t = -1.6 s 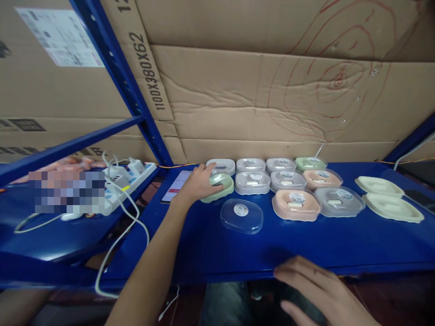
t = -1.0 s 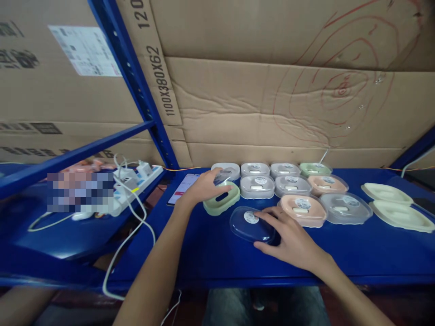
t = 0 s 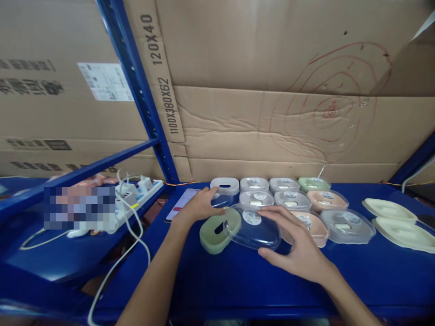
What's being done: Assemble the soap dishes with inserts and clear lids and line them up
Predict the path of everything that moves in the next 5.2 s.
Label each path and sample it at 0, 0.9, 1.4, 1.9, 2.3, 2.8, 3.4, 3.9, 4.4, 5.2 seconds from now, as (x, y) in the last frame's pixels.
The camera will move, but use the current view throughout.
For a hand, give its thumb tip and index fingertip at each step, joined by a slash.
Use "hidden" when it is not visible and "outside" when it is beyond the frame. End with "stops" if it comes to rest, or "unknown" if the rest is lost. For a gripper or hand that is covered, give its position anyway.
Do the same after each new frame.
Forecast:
green soap dish body: (219, 232) (219, 232) (219, 232) (219, 232) (225, 241) (225, 230) (246, 192) (264, 198) (250, 187) (245, 188)
clear lid with sticker: (252, 226) (249, 200) (230, 192) (215, 210) (224, 209) stops
clear lid with sticker: (222, 199) (218, 207) (216, 213) stops
cream soap dish insert: (406, 235) (406, 235) (406, 235) (406, 235) (406, 235) (406, 235) (406, 235) (401, 237) (325, 185) (269, 192)
right hand: (260, 248)/(257, 216) (250, 212)/(250, 192) (234, 202)/(233, 187) (225, 216)/(217, 200) (226, 247)/(222, 222) (223, 253)/(229, 231) (323, 194)/(322, 183) (389, 240)/(390, 237) (310, 204)/(315, 194) (270, 190)/(279, 169)

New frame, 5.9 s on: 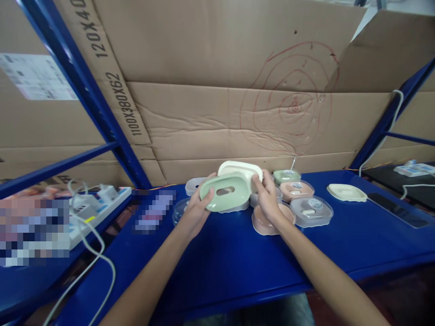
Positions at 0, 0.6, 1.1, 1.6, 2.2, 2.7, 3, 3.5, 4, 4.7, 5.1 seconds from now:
green soap dish body: (225, 193) (220, 197) (222, 197) (230, 192) (238, 186) (232, 207) (233, 207) (227, 204) (230, 207) (238, 223) (240, 224)
clear lid with sticker: (181, 212) (181, 212) (181, 212) (198, 204) (198, 185) (230, 204) (231, 205) (226, 202) (230, 203) (237, 218) (239, 219)
cream soap dish insert: (241, 172) (231, 184) (222, 194) (230, 190) (239, 185) hidden hidden hidden hidden hidden hidden
left hand: (217, 185)/(217, 177) (215, 185)/(215, 185) (216, 186)/(217, 185) (207, 209)/(202, 194) (208, 195)/(197, 176) (237, 224)/(232, 188) (238, 223)/(232, 189) (234, 213)/(225, 184) (220, 195)/(219, 193) (225, 210)/(222, 214) (245, 233)/(243, 209)
right hand: (255, 174)/(253, 177) (230, 195)/(232, 184) (231, 192)/(234, 193) unknown

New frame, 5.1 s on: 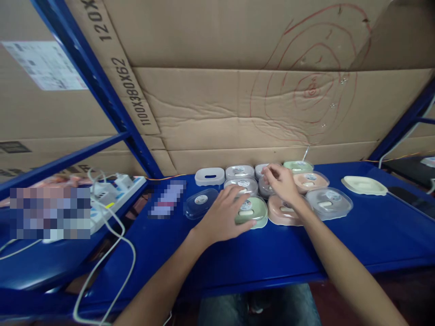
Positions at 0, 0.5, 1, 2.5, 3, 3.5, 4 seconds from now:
gray soap dish body: (210, 177) (210, 177) (210, 177) (210, 177) (211, 177) (212, 172) (243, 174)
cream soap dish insert: (364, 186) (364, 186) (353, 185) (307, 174) (292, 164) (289, 167) (266, 171)
left hand: (254, 223)/(253, 199) (257, 230)/(258, 200) (258, 222)/(257, 196) (238, 191)/(240, 190) (206, 178)/(207, 175) (212, 182)/(213, 177) (249, 192)/(248, 179)
right hand: (261, 167)/(262, 178) (300, 163)/(301, 167) (343, 185)/(346, 186) (300, 171)/(308, 159) (298, 150)/(302, 153) (301, 154)/(296, 158) (267, 167)/(264, 174)

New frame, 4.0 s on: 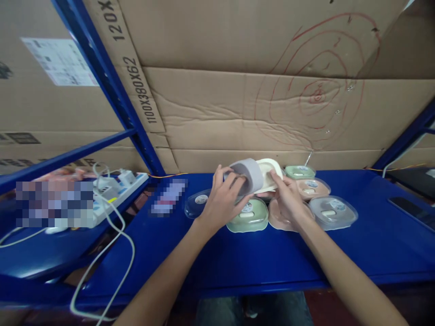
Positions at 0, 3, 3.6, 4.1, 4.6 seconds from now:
gray soap dish body: (245, 177) (254, 195) (252, 194) (252, 191) (253, 186)
clear lid with sticker: (198, 204) (252, 192) (252, 191) (252, 189) (254, 185)
left hand: (250, 194)/(250, 181) (253, 209)/(254, 179) (255, 208)/(253, 179) (255, 201)/(248, 174) (247, 188)/(240, 172)

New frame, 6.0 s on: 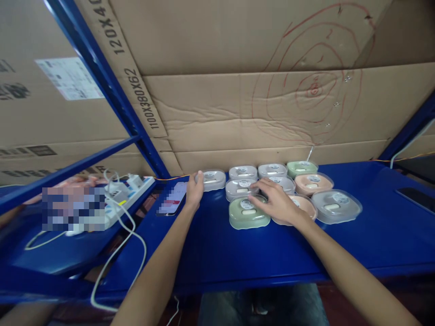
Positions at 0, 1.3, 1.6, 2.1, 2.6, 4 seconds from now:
green soap dish body: (248, 214) (246, 213) (246, 213) (246, 213) (244, 206) (245, 190)
clear lid with sticker: (247, 208) (246, 208) (246, 208) (246, 208) (244, 202) (245, 186)
gray lidded soap dish: (240, 189) (240, 189) (240, 189) (234, 189) (211, 193) (212, 192)
pink lidded soap dish: (298, 209) (298, 209) (298, 209) (298, 209) (298, 209) (285, 209)
right hand: (249, 197)/(249, 192) (246, 228)/(243, 198) (247, 228)/(242, 198) (248, 230)/(241, 197) (248, 219)/(243, 194) (279, 217)/(273, 201)

